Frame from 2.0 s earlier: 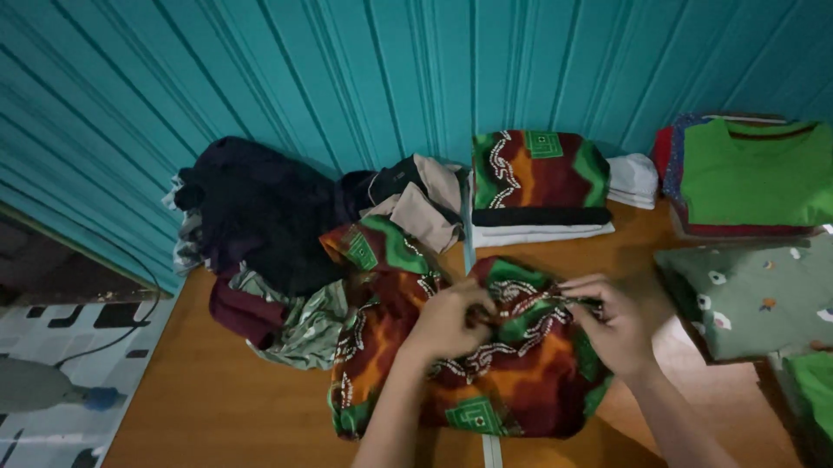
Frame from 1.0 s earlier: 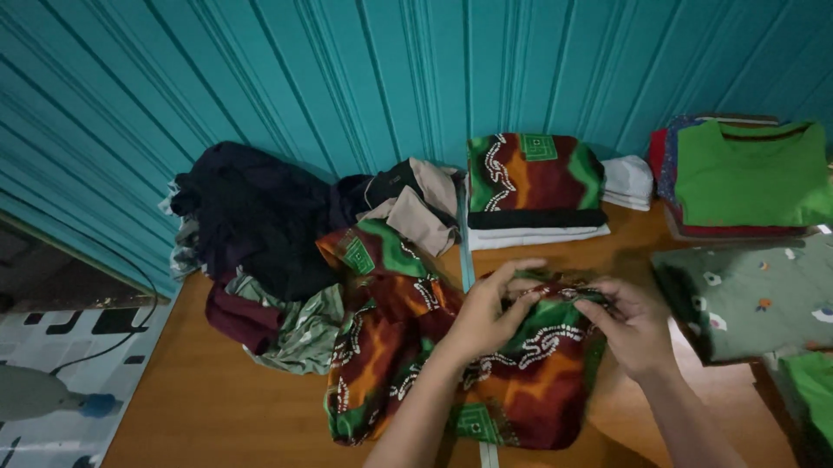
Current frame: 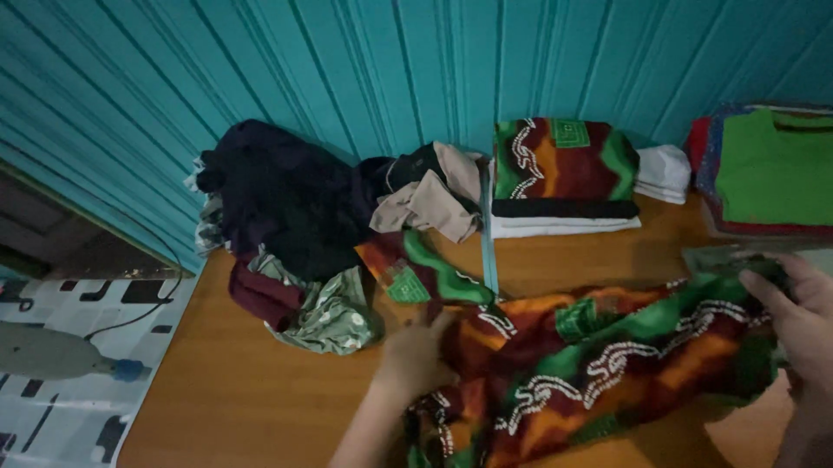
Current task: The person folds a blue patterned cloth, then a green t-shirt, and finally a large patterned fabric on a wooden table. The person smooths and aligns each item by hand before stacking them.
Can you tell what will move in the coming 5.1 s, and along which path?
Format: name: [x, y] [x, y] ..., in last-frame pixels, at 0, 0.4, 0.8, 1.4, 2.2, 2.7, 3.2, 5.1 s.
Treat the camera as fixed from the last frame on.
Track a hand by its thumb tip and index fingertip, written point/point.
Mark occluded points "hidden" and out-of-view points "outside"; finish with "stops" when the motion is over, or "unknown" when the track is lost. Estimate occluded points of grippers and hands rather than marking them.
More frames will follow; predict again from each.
maroon, green and orange patterned shirt: [573, 364] [577, 360] [572, 349] [575, 351] [576, 349] [568, 333] [577, 347] [474, 221]
left hand: [460, 379]/[453, 313] [402, 284]/[419, 281] [398, 257]/[388, 254] [373, 246]/[383, 235] [402, 258]/[387, 248] [346, 241]/[341, 232] [388, 284]/[385, 267] [92, 333]/[68, 290]
right hand: [742, 268]/[740, 256] [753, 269]/[780, 262] [742, 270]/[740, 266] [742, 269]/[739, 262] [738, 268]/[743, 269] [768, 267]/[770, 277] [751, 270]/[764, 270] outside

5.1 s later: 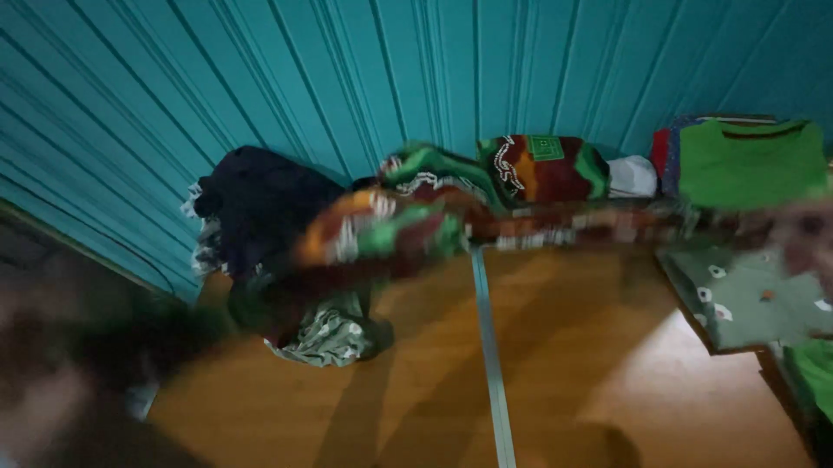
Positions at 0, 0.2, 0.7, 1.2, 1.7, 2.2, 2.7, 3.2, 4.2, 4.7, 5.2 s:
maroon, green and orange patterned shirt: [462, 227] [497, 314] [524, 334] [519, 335] [514, 332] [520, 330] [516, 333] [517, 329] [519, 335] [516, 339] [513, 316]
left hand: [107, 345]/[87, 304] [308, 455]/[320, 451] [490, 335]/[486, 294] [440, 328]/[417, 313] [389, 291]/[386, 286] [485, 331]/[481, 291] [466, 318]/[444, 300] [489, 368]/[484, 365] [476, 325]/[466, 307] [448, 326]/[422, 296] [453, 308]/[433, 276]
right hand: [781, 208]/[784, 195] [700, 335]/[689, 329] [495, 327]/[490, 299] [621, 298]/[636, 268] [644, 266]/[649, 280] [471, 322]/[477, 288] [604, 299]/[613, 270] [516, 369]/[509, 343] [574, 320]/[566, 293] [572, 309]/[595, 274] [536, 284]/[563, 256]

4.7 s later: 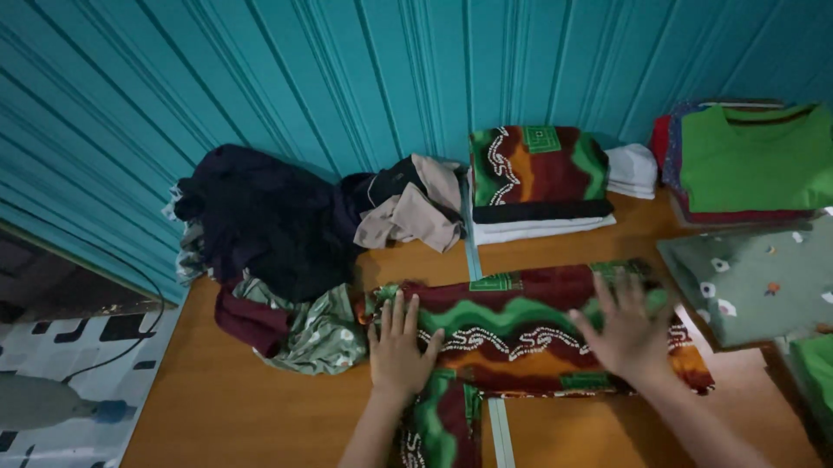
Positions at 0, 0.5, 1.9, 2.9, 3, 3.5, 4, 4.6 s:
maroon, green and orange patterned shirt: [514, 341] [511, 317] stops
left hand: [443, 331]/[416, 298] [448, 309]/[426, 277] [436, 303]/[407, 274] [392, 318]/[353, 317] [404, 321]/[366, 318] [374, 301]/[343, 297] [449, 318]/[446, 308] [387, 313]/[379, 291]
right hand: [571, 308]/[595, 271] [534, 283]/[561, 253] [584, 281]/[606, 253] [566, 276]/[592, 250] [571, 275]/[595, 249] [572, 277]/[596, 250] [520, 287]/[524, 267] [562, 280]/[587, 250]

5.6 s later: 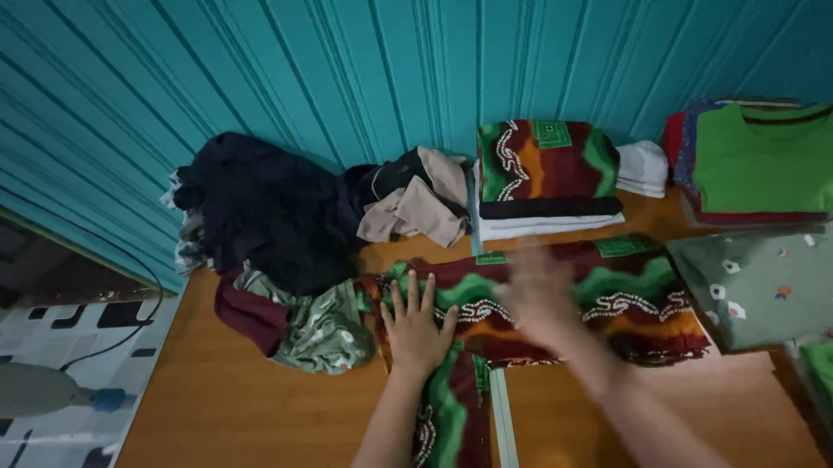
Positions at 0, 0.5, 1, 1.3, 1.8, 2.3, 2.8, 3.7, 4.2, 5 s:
left hand: [457, 309]/[431, 277] [460, 308]/[432, 277] [440, 307]/[432, 277] [442, 306]/[432, 278] [513, 371]/[501, 352] [509, 360]/[508, 359] [488, 314]/[484, 304] [431, 303]/[420, 275] stops
right hand: [496, 290]/[511, 255] [589, 277]/[607, 243] [444, 320]/[448, 283] [575, 281]/[589, 249] [595, 361]/[603, 345] [614, 352]/[605, 343] [597, 326]/[604, 331] [552, 287]/[577, 255] [529, 305]/[537, 265] [492, 318]/[494, 281]

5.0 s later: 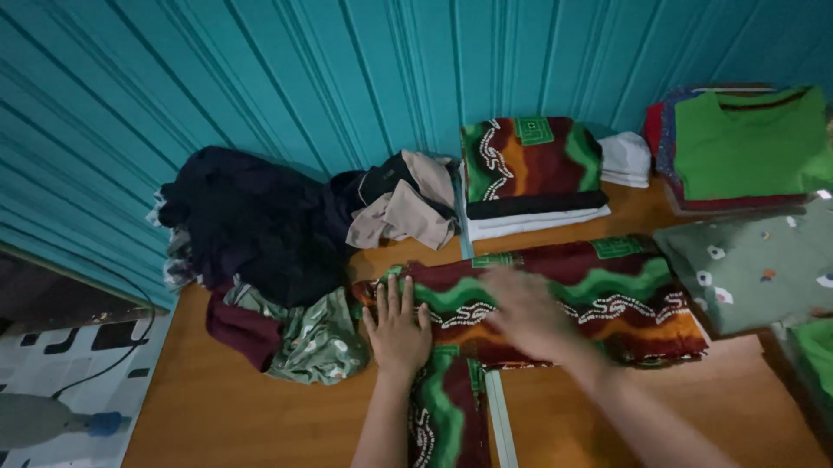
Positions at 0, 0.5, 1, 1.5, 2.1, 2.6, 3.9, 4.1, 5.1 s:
left hand: [425, 307]/[410, 279] [425, 306]/[409, 278] [422, 307]/[403, 280] [515, 308]/[495, 273] [431, 306]/[419, 277] [425, 308]/[414, 278] [427, 307]/[414, 278] [424, 309]/[414, 280] [513, 312]/[495, 274]
right hand: [485, 316]/[484, 279] [491, 297]/[504, 260] [561, 286]/[574, 248] [585, 281]/[600, 249] [518, 294]/[518, 252] [523, 301]/[527, 264] [504, 290]/[513, 257] [421, 327]/[421, 294] [599, 281]/[612, 247]

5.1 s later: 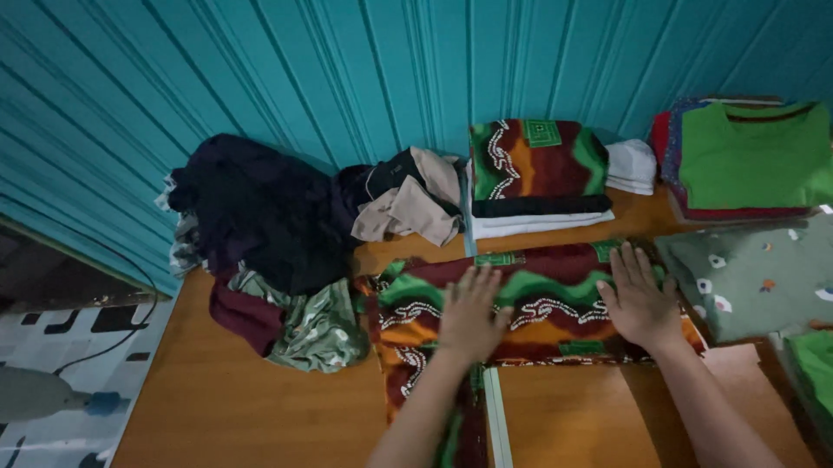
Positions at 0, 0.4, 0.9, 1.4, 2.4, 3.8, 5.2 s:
left hand: [514, 306]/[499, 269] [429, 300]/[417, 270] stops
right hand: [600, 281]/[615, 249] [586, 282]/[602, 250] [475, 313]/[470, 276] [526, 288]/[542, 247] [454, 311]/[459, 274] [586, 283]/[602, 253] [573, 278]/[601, 247]

